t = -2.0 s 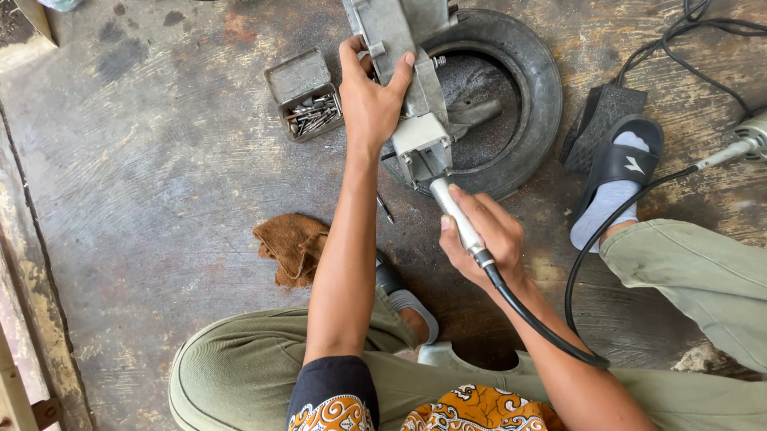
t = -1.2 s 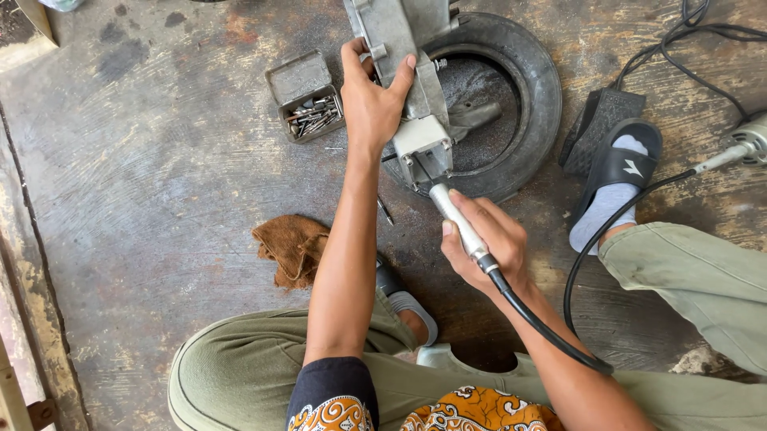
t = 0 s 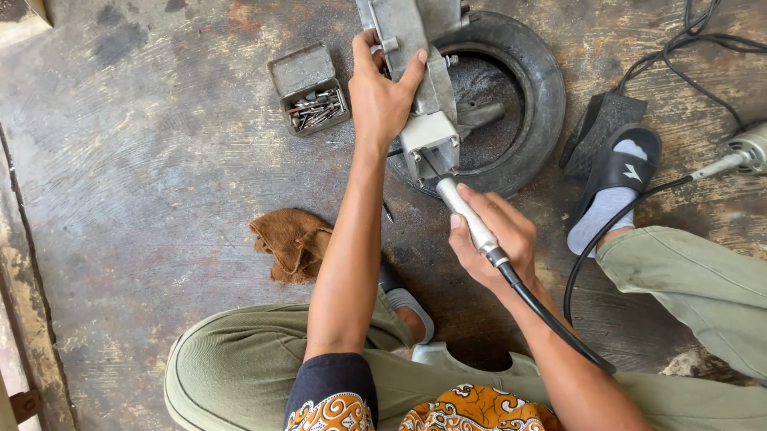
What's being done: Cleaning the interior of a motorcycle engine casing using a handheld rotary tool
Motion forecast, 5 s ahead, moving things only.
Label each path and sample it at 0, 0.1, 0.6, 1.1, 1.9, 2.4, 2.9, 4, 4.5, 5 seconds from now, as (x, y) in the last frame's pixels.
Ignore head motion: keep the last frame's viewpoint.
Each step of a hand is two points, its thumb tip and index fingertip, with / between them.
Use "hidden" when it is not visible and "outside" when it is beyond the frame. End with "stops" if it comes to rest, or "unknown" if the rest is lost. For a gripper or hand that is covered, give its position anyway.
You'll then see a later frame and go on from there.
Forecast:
silver rotary tool handpiece with black flexible shaft: (467, 214) (471, 210) (480, 204) (482, 202) (471, 200) (465, 202) (464, 198) (464, 203) (463, 199) (459, 198)
right hand: (455, 219)/(462, 186) (459, 215)/(466, 184) (468, 206)/(474, 178) (468, 203)/(473, 177) (460, 204)/(463, 173) (452, 209)/(456, 175) stops

